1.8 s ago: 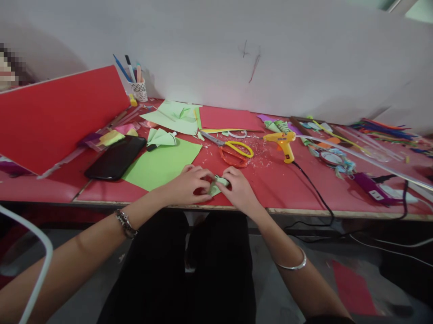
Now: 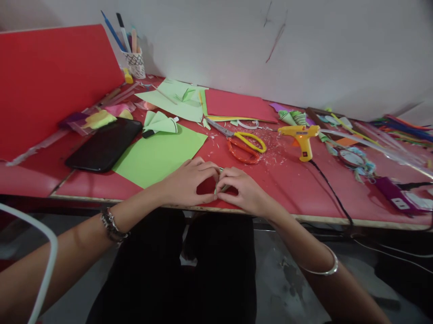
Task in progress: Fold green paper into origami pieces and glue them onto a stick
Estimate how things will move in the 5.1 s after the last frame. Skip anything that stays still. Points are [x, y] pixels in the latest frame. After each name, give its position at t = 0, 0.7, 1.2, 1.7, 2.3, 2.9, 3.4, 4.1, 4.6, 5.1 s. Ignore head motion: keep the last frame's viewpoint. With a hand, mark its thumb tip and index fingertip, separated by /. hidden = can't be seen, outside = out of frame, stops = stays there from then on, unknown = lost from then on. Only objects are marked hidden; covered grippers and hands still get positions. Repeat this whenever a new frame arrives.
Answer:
small folded light green paper: [218, 183] [221, 185] [223, 182] [224, 181] [224, 180] [223, 179] [223, 179] [223, 177] [223, 177] [226, 171]
left hand: [219, 198]/[216, 185] [214, 202]/[220, 185] [198, 214]/[218, 200] [192, 217]/[220, 205] [193, 218]/[220, 203] [191, 219]/[221, 203] [192, 219]/[221, 204] [191, 219]/[220, 206] [192, 218]/[222, 206] [201, 217]/[224, 181]
right hand: [216, 195]/[218, 196] [222, 189]/[224, 188] [221, 189]/[224, 184] [229, 179]/[232, 181] [230, 178]/[234, 182] [228, 177]/[233, 180] [233, 172]/[234, 174] [224, 182]/[226, 168] [233, 176]/[233, 173] [225, 177]/[234, 176]

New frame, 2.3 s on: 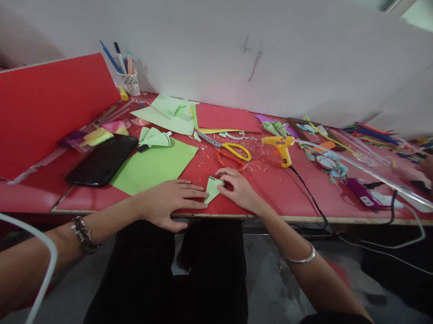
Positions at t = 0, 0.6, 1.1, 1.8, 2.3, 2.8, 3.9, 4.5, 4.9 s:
left hand: [185, 224]/[210, 209] [184, 225]/[210, 209] [185, 225]/[210, 210] [184, 225]/[210, 212] [184, 225]/[211, 212] [193, 223]/[213, 189] [203, 225]/[214, 189] [184, 227]/[198, 199] [211, 194]/[207, 177]
right hand: [218, 186]/[222, 190] [217, 185]/[221, 187] [221, 180]/[223, 182] [214, 190]/[215, 177] [221, 184]/[221, 181] stops

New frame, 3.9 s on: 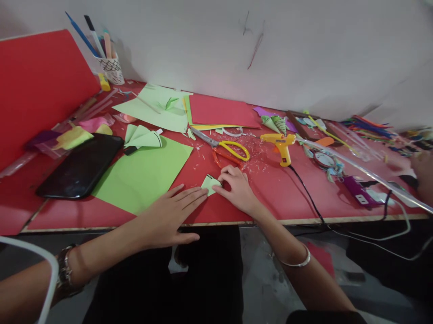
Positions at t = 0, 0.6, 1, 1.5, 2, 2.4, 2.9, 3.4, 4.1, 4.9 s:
small folded light green paper: [210, 185] [208, 188] [210, 187] [214, 182] [213, 191] [208, 196] [204, 201] [207, 200] [213, 195] [215, 194]
left hand: [200, 237]/[211, 197] [180, 241]/[194, 208] [208, 201]/[203, 182] [205, 199]/[203, 186] [205, 201]/[205, 203] [195, 207]/[200, 203] [195, 207]/[199, 206] [198, 204]/[194, 205] [194, 204]/[196, 200] [193, 231]/[206, 203]
right hand: [214, 186]/[221, 188] [215, 186]/[221, 187] [218, 188]/[219, 187] [226, 182]/[224, 181] [214, 195]/[211, 192] [214, 198]/[210, 199] [202, 202]/[204, 203] [203, 202]/[205, 203] [215, 197]/[215, 195] [217, 196]/[218, 192]

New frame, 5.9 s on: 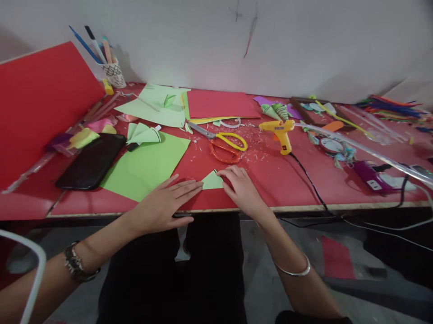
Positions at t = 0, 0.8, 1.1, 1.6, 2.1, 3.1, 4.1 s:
small folded light green paper: [213, 181] [211, 181] [210, 179] [212, 181] [210, 181] [196, 181] [190, 180]
left hand: [193, 218]/[204, 188] [189, 217]/[202, 189] [189, 217]/[201, 189] [187, 214]/[202, 189] [201, 207]/[202, 176] [197, 186]/[201, 165] [186, 172]/[189, 160]
right hand: [225, 181]/[216, 174] [216, 204]/[213, 184] [202, 209]/[202, 187] [219, 206]/[219, 186] [225, 206]/[223, 188] [207, 180]/[202, 168] [202, 181]/[198, 180]

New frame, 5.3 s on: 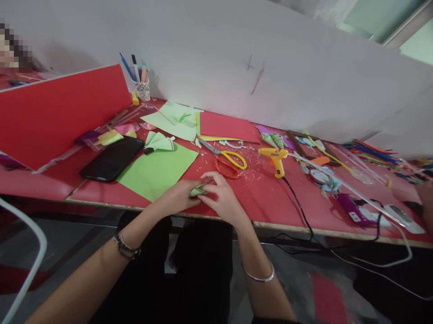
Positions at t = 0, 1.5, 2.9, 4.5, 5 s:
small folded light green paper: [198, 191] [205, 187] [212, 195] [206, 189] [206, 189]
left hand: [201, 198]/[208, 193] [207, 201]/[207, 191] [194, 222]/[207, 206] unknown
right hand: [199, 196]/[196, 195] [205, 190]/[206, 193] [222, 202]/[214, 201] [270, 183]/[282, 173] [273, 168]/[288, 163]

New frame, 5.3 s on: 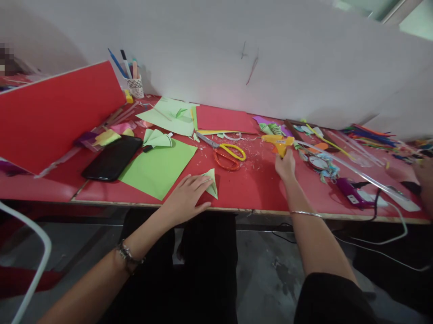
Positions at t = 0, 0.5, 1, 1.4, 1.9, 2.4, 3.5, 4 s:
yellow hot glue gun: [280, 143] [261, 160] [257, 167] [263, 162] [276, 156] [286, 163] [281, 163] [279, 162]
left hand: [213, 196]/[217, 179] [211, 210]/[217, 187] [212, 198]/[213, 177] [230, 182]/[228, 175] [224, 171]/[222, 176] [189, 128]/[186, 133] [180, 132]/[175, 137] [174, 108]/[166, 114]
right hand: [277, 154]/[281, 150] [254, 177]/[270, 163] [251, 182]/[263, 175] [253, 178]/[264, 175] [262, 173]/[272, 173] [271, 178]/[277, 181] [268, 179]/[279, 183] [267, 180]/[277, 183]

